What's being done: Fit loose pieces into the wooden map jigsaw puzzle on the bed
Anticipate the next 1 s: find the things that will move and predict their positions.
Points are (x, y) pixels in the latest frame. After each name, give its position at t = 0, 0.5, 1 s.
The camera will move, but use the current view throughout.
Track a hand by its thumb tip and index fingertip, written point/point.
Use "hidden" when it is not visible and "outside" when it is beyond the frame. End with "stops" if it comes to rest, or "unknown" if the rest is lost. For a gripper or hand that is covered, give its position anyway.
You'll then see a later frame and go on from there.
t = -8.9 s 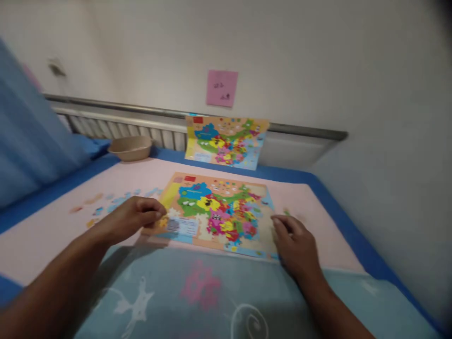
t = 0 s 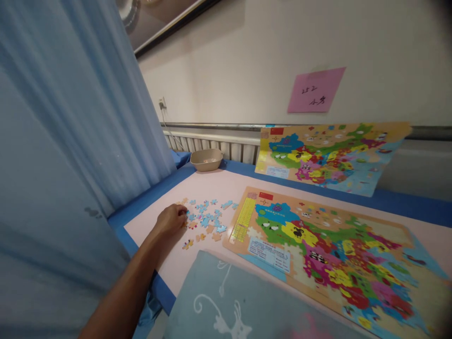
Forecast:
small blue jigsaw piece: hidden (191, 217) (342, 297)
left hand: (183, 216)/(188, 211) (186, 216)/(186, 216) (354, 300)/(324, 288)

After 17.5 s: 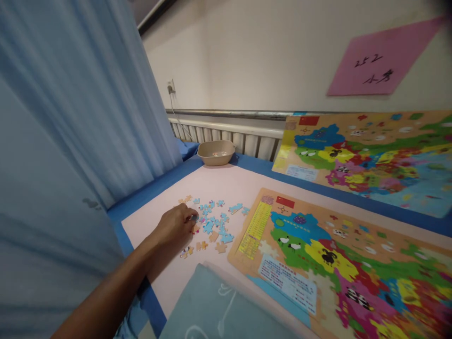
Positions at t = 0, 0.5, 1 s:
small blue jigsaw piece: (194, 218) (248, 266) outside

